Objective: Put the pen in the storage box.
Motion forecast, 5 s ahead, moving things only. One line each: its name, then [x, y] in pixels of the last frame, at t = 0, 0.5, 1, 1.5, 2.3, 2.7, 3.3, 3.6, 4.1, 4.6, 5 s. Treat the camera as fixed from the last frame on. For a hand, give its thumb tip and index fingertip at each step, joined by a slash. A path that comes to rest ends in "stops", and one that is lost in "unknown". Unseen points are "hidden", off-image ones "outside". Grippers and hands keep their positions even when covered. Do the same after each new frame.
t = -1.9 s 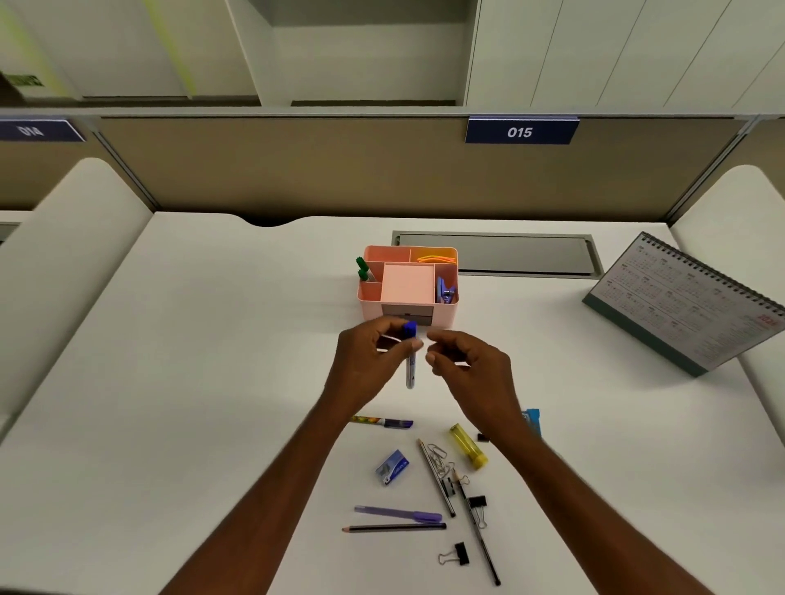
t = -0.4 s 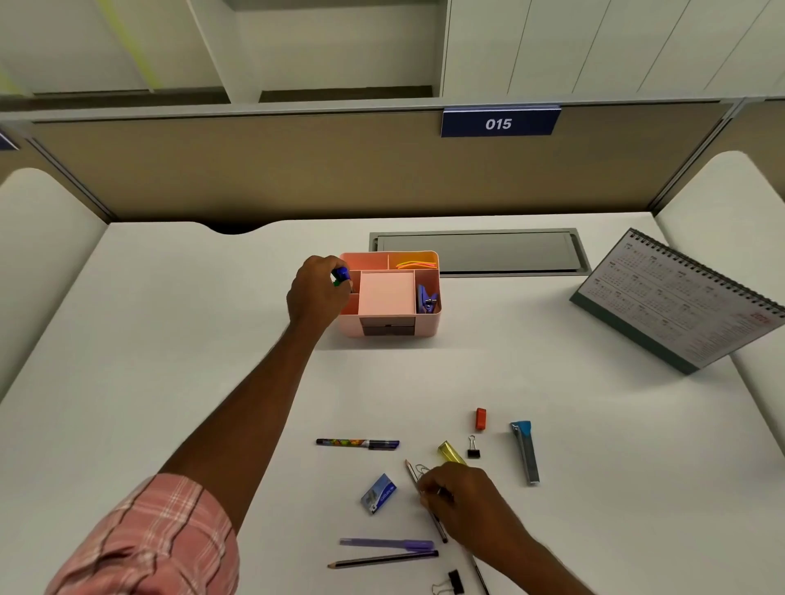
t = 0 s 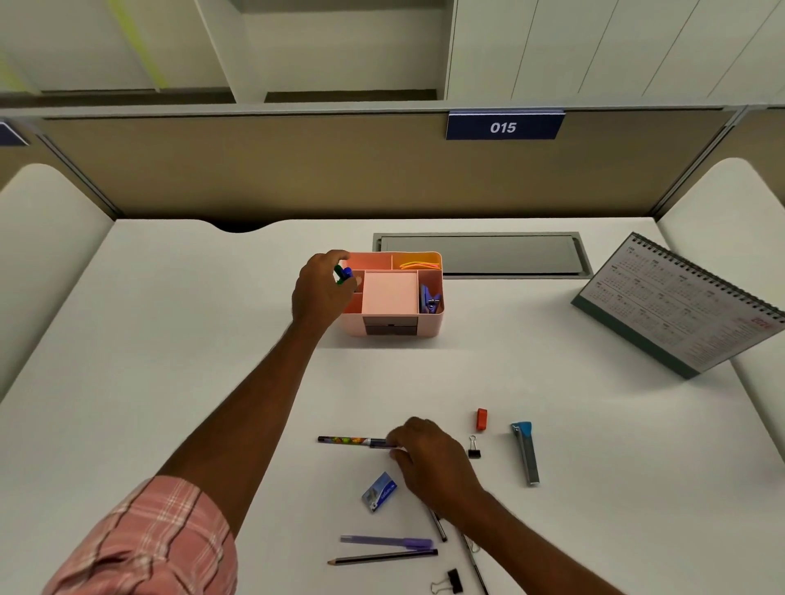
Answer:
multicolored patterned pen: [359, 440] [363, 444] [408, 393] [442, 299] [436, 283] stops
purple pen: [386, 541] [386, 541] [386, 541] [389, 544] [398, 529] [399, 521] [395, 421] [405, 380] [439, 265] [424, 271] [423, 283]
left hand: [359, 277]/[346, 257] [351, 309]/[336, 293] [369, 471]/[375, 465] [382, 546]/[386, 526] [395, 537]/[397, 520] [390, 515]/[398, 504] [385, 439]/[387, 432] [392, 395]/[393, 384] [408, 422]/[405, 408] [408, 453]/[408, 444] [393, 455]/[394, 448]
right hand: [393, 447]/[389, 440] [394, 462]/[391, 449] [434, 387]/[431, 373] [475, 280]/[476, 267] [441, 258]/[438, 264] [442, 259]/[441, 255] [418, 308]/[413, 305] [410, 356]/[401, 348] [449, 246]/[445, 237] [426, 255]/[419, 251] [421, 266]/[416, 262]

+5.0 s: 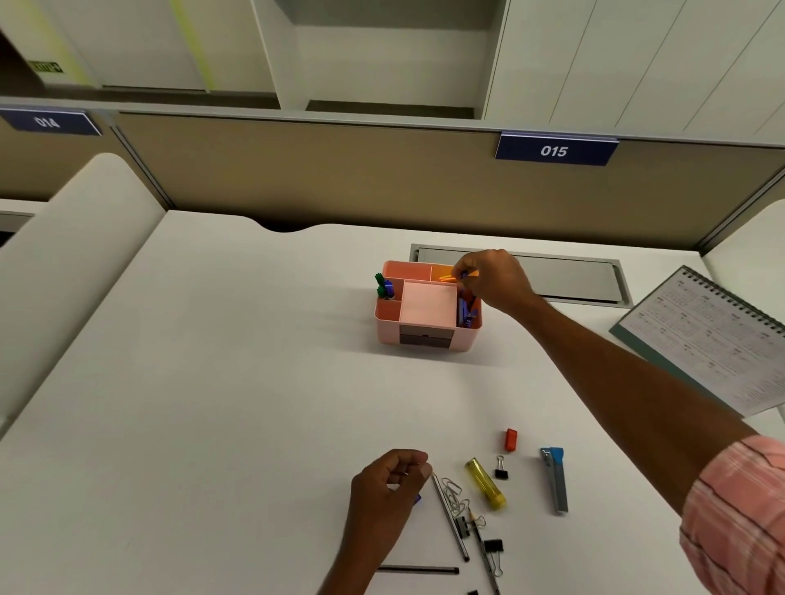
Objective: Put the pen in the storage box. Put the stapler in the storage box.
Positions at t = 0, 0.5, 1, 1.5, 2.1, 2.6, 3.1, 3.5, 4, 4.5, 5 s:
blue and silver stapler: [556, 478] [556, 478] [556, 478] [559, 480] [466, 396] [437, 277] [425, 263] [425, 273] stops
small blue box: [417, 498] [417, 498] [417, 498] [417, 498] [417, 498] [417, 498] [408, 492] [412, 495] [411, 489] [412, 481] [426, 408]
left hand: [425, 465]/[427, 459] [432, 465]/[433, 459] [455, 488]/[457, 479] [504, 505]/[502, 494] [468, 407]/[461, 379] [410, 353]/[399, 327] [438, 512]/[417, 468] [423, 502]/[421, 471] [420, 491]/[420, 463] [424, 488]/[423, 470] [428, 401]/[418, 372]
right hand: [463, 280]/[458, 276] [466, 275]/[461, 259] [500, 382]/[500, 362] [547, 475]/[552, 465] [474, 377]/[468, 357] [435, 279]/[433, 259] [423, 267]/[415, 256] [422, 278]/[418, 272] [412, 295]/[414, 276] [422, 294]/[418, 269] [441, 390]/[418, 376]

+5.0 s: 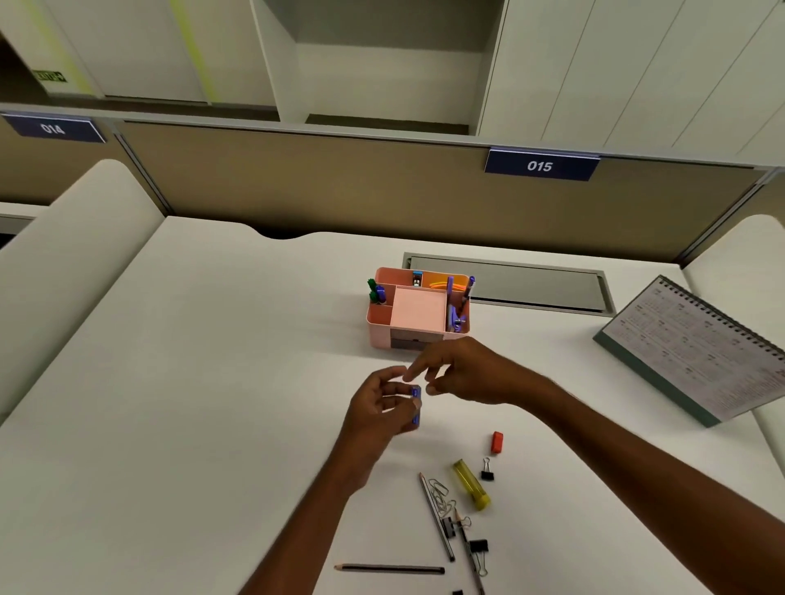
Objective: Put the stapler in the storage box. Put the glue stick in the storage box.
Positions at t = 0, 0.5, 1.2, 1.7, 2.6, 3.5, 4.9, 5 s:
small blue box: [415, 406] [420, 312] [409, 278] hidden hidden hidden hidden hidden
yellow glue stick: [471, 485] [471, 485] [471, 485] [471, 485] [471, 485] [463, 439] [400, 306] [400, 306]
left hand: [417, 401]/[407, 373] [413, 375]/[405, 355] [407, 407]/[410, 395] [392, 409]/[400, 394] [459, 467]/[444, 436] [481, 458]/[455, 406] [408, 332]/[389, 304] [409, 332]/[389, 304]
right hand: [430, 390]/[408, 377] [430, 312]/[419, 302] [419, 271]/[409, 272] [414, 278]/[410, 277] [452, 303]/[424, 299] [472, 434]/[469, 419] [397, 289]/[412, 292] [395, 287]/[412, 291]

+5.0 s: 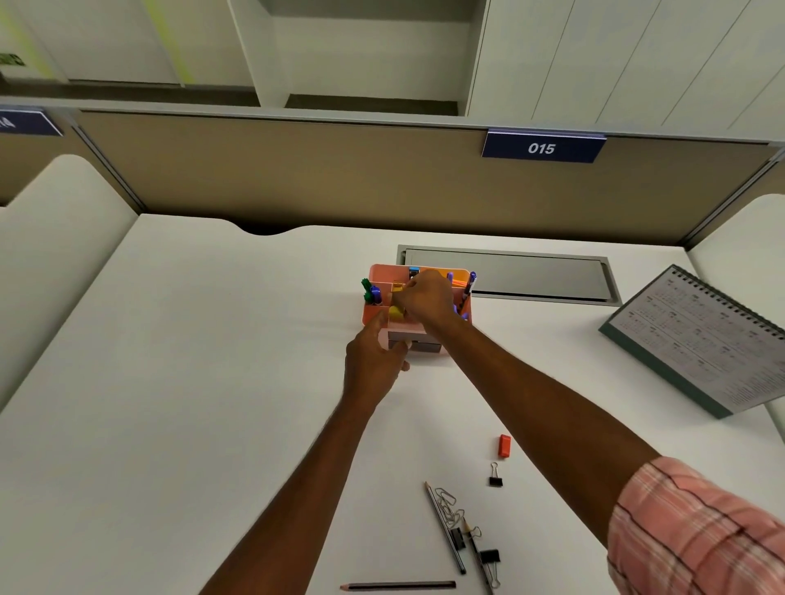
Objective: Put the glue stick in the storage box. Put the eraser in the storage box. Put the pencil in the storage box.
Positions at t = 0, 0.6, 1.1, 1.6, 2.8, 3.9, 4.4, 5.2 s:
small red eraser: [504, 447] [504, 447] [504, 447] [496, 430] [416, 300] [409, 295] stops
long dark pencil: [480, 561] [480, 561] [480, 561] [480, 561] [480, 561] [480, 561] [480, 561] [501, 548]
left hand: [407, 336]/[385, 306] [436, 372]/[427, 349] [491, 450]/[501, 438] [490, 441]/[503, 432] [402, 324]/[404, 329] [384, 354]/[386, 354] [431, 460]/[439, 449] [412, 552]/[412, 542]
right hand: [391, 287]/[408, 290] [439, 348]/[437, 347] [520, 452]/[504, 428] [512, 435]/[502, 428] [415, 304]/[412, 295] [415, 307]/[416, 283] [459, 472]/[467, 461] [487, 530]/[499, 531]

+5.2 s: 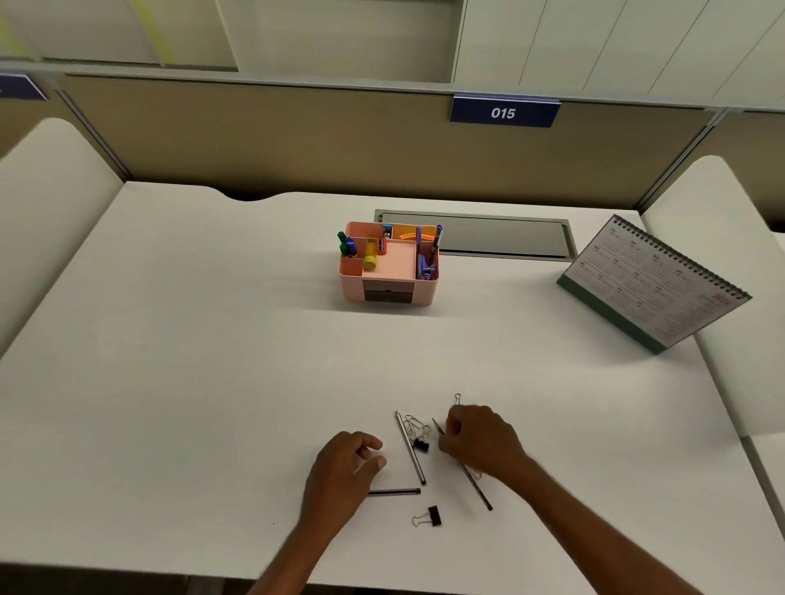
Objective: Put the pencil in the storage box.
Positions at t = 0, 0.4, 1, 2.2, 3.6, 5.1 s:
long dark pencil: [462, 465] [434, 352] [358, 249] [359, 257] stops
black striped pencil: [380, 493] [370, 496] [374, 491] [352, 415] [357, 246] [355, 256]
left hand: [381, 461]/[380, 451] [369, 512]/[367, 480] [364, 496]/[361, 487] [339, 397]/[341, 399] [362, 386]/[363, 377] [410, 416]/[388, 437]
right hand: [446, 440]/[456, 440] [422, 330]/[417, 304] [364, 221]/[366, 221] [367, 240]/[370, 231] [361, 231]/[362, 235] [386, 295]/[387, 296]

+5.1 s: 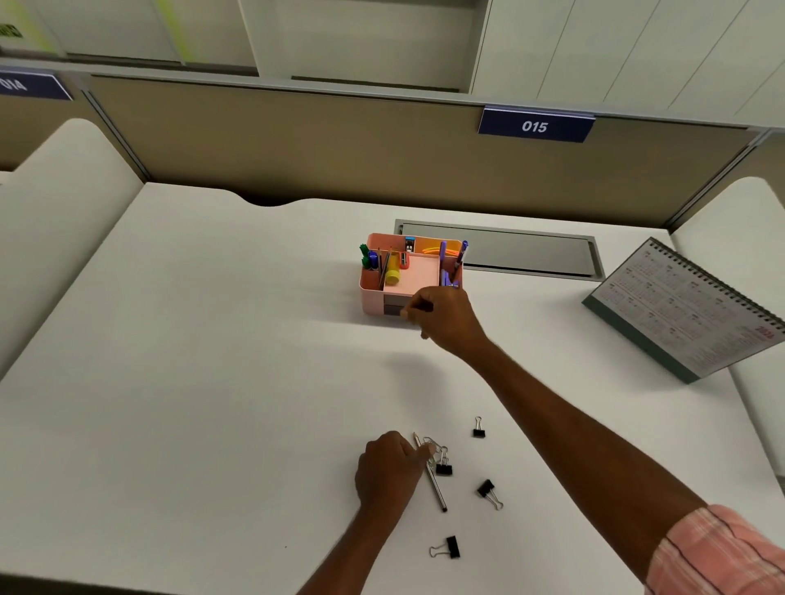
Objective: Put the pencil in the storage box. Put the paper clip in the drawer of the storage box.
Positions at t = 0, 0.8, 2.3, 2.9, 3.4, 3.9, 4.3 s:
silver pencil: [429, 472] [419, 452] [383, 268] hidden hidden hidden hidden
translucent storage box drawer: [397, 305] [397, 305] [397, 305] [413, 303] [415, 321] [411, 336] [412, 339]
left hand: [432, 441]/[408, 462] [426, 427]/[416, 437] [413, 335]/[399, 308] [413, 332]/[404, 300] [409, 350]/[403, 319] [407, 374]/[400, 340] [410, 379]/[401, 341]
right hand: [411, 313]/[412, 313] [416, 410]/[420, 402] [401, 262]/[400, 262] [480, 395]/[481, 394] [510, 422]/[511, 420] [493, 432]/[495, 429] [484, 427]/[490, 434]

